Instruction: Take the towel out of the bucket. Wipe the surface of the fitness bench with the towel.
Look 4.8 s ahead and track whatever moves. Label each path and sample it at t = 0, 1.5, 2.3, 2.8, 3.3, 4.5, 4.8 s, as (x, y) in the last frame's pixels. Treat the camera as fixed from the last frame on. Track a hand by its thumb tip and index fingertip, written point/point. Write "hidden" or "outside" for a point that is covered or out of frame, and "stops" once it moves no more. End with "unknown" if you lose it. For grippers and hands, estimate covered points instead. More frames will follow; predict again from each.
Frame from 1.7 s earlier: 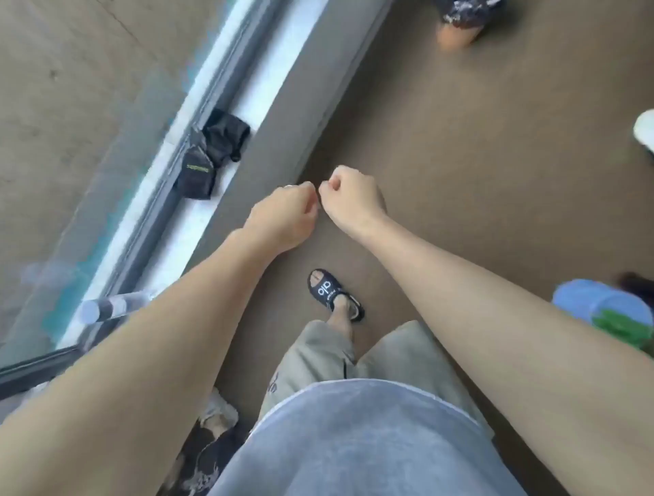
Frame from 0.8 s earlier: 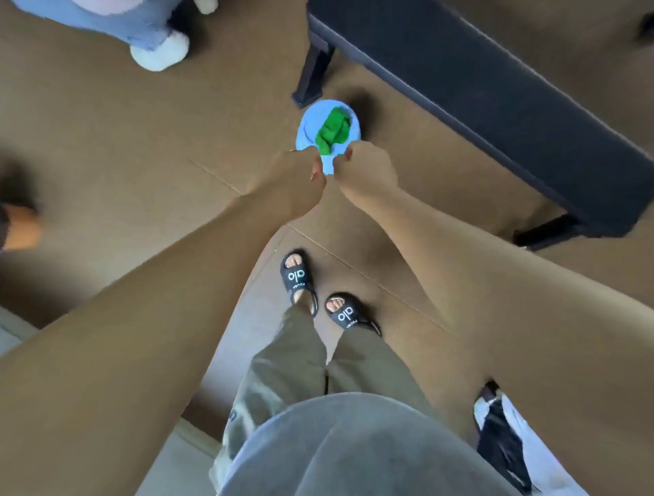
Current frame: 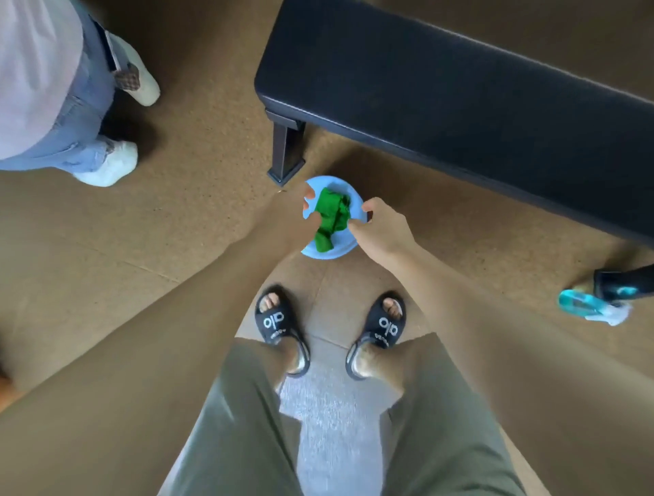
green towel: (331, 217) (354, 83) (337, 79) (317, 96) (318, 95) (288, 78) (305, 83)
left hand: (313, 214)/(311, 199) (289, 47)/(277, 25) (285, 51)/(278, 32) (270, 36)/(264, 14) (328, 100)/(328, 68) (310, 72)/(298, 42) (326, 75)/(328, 46)
right hand: (354, 220)/(358, 212) (362, 52)/(369, 46) (316, 63)/(329, 36) (306, 80)/(309, 55) (372, 99)/(391, 77) (359, 92)/(377, 69) (363, 92)/(378, 68)

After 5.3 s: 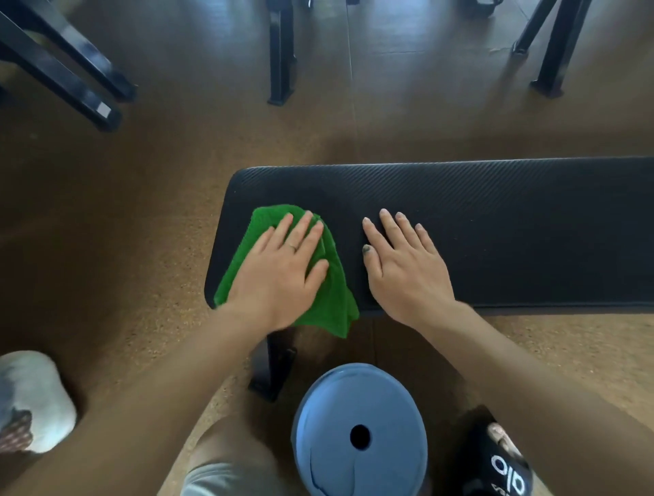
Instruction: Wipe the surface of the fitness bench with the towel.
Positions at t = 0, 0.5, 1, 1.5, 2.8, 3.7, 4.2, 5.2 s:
green towel: (290, 268) (305, 258) (309, 209) (261, 202) (300, 230) (377, 256) (367, 198) (400, 271)
left hand: (324, 255)/(315, 215) (343, 251)/(329, 213) (349, 203)/(334, 173) (275, 178)/(260, 160) (335, 219)/(321, 187) (418, 237)/(399, 202) (403, 176)/(390, 157) (445, 265)/(431, 231)
right hand: (371, 241)/(370, 208) (375, 222)/(375, 194) (380, 217)/(381, 194) (378, 218)/(382, 194) (376, 218)/(381, 195) (447, 204)/(446, 177) (449, 200)/(446, 176) (453, 199)/(449, 177)

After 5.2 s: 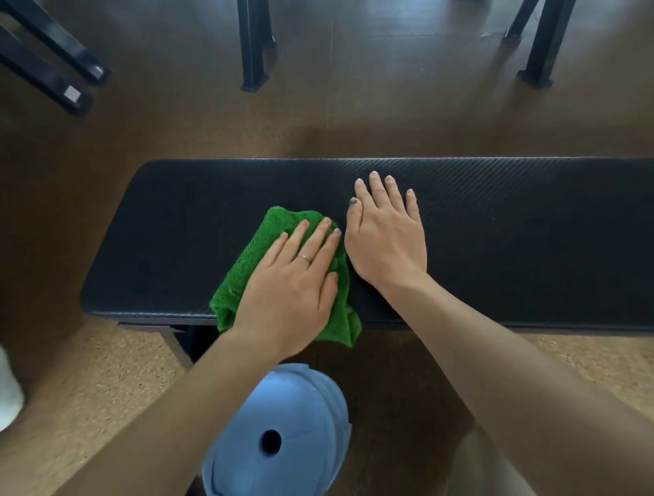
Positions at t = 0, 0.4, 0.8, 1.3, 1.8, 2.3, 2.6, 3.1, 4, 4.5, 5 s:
green towel: (288, 276) (295, 253) (316, 230) (334, 270) (337, 277) (316, 292) (307, 291) (313, 288) (358, 200) (413, 245) (397, 191)
left hand: (332, 273)/(332, 234) (336, 245)/(334, 210) (354, 212)/(353, 178) (379, 257)/(380, 220) (387, 279)/(381, 239) (368, 308)/(359, 264) (343, 274)/(332, 247) (341, 274)/(335, 249) (400, 189)/(390, 159) (447, 209)/(430, 177) (438, 156)/(419, 164)
right hand: (357, 200)/(363, 175) (357, 203)/(361, 177) (425, 214)/(425, 180) (426, 218)/(430, 201) (428, 217)/(432, 200) (434, 219)/(434, 199) (436, 216)/(436, 197) (447, 214)/(436, 198) (438, 210)/(431, 197) (476, 187)/(461, 162) (483, 180)/(463, 159)

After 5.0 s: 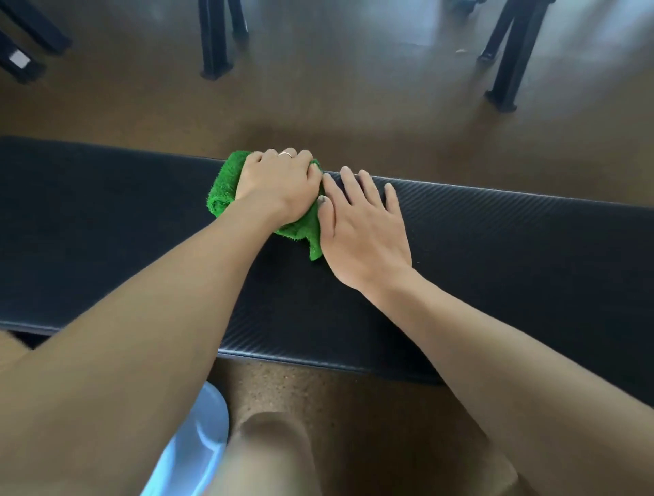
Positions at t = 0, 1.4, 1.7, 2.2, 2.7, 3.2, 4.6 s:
green towel: (268, 199) (285, 213) (285, 232) (316, 209) (346, 210) (310, 207) (399, 221)
left hand: (309, 166)/(300, 172) (326, 178)/(328, 167) (332, 222)/(334, 191) (357, 178)/(348, 177) (384, 176)/(377, 179) (343, 175)/(339, 179) (462, 207)/(462, 171)
right hand: (329, 197)/(329, 173) (344, 189)/(351, 176) (359, 190)/(366, 180) (381, 187)/(379, 182) (426, 198)/(441, 177) (422, 197)/(437, 177) (479, 230)/(486, 204)

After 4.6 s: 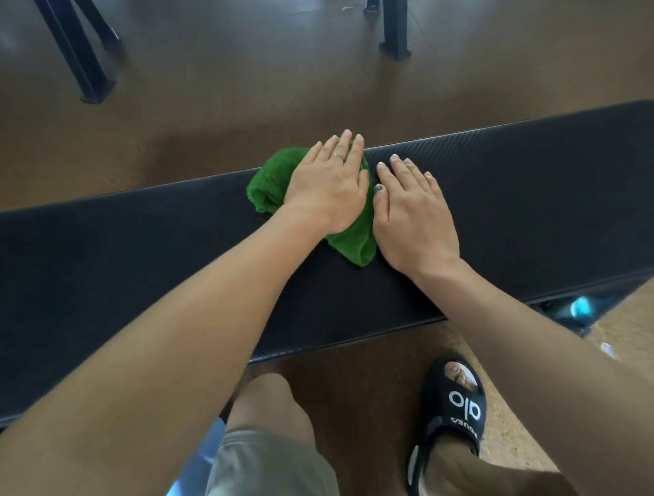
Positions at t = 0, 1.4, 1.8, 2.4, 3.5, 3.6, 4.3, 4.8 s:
green towel: (317, 199) (330, 287) (346, 244) (235, 308) (409, 268) (411, 258) (448, 206) (480, 242)
left hand: (365, 169)/(358, 136) (391, 290)/(393, 240) (408, 234)/(400, 191) (307, 341)/(293, 271) (446, 243)/(397, 191) (448, 226)/(395, 186) (496, 212)/(436, 170) (517, 271)/(477, 231)
right hand: (383, 187)/(386, 161) (440, 217)/(439, 198) (443, 211)/(441, 199) (443, 210)/(441, 201) (557, 200)/(541, 164) (556, 200)/(540, 162) (537, 193)/(523, 151) (528, 190)/(521, 151)

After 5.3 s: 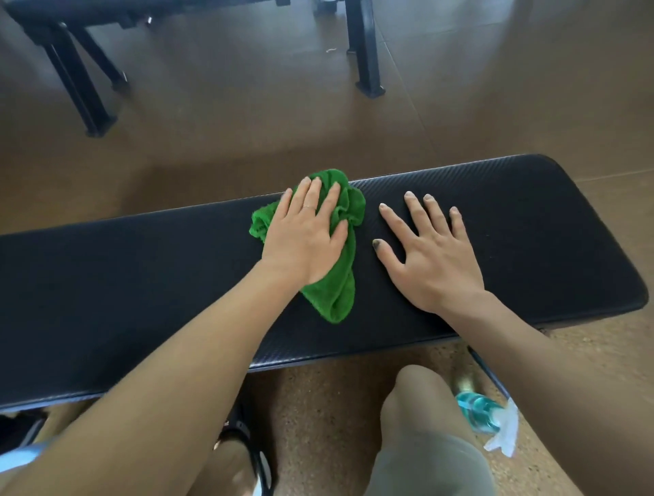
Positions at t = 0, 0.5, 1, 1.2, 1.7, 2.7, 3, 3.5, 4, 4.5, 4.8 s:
green towel: (315, 238) (336, 270) (344, 273) (343, 270) (316, 300) (303, 258) (270, 321) (262, 319) (390, 288) (435, 244) (435, 218)
left hand: (344, 217)/(333, 181) (367, 250)/(364, 210) (381, 270)/(373, 230) (379, 258)/(376, 220) (346, 307)/(343, 262) (331, 251)/(323, 216) (305, 329)/(288, 297) (281, 322)/(275, 290) (432, 283)/(416, 245) (479, 226)/(468, 188) (476, 195)/(470, 164)
right hand: (380, 237)/(388, 199) (398, 236)/(390, 201) (403, 232)/(397, 199) (401, 230)/(397, 197) (399, 231)/(398, 198) (401, 231)/(398, 198) (398, 232)/(397, 200) (404, 228)/(400, 200) (480, 209)/(474, 191) (522, 219)/(523, 187) (526, 216)/(524, 187)

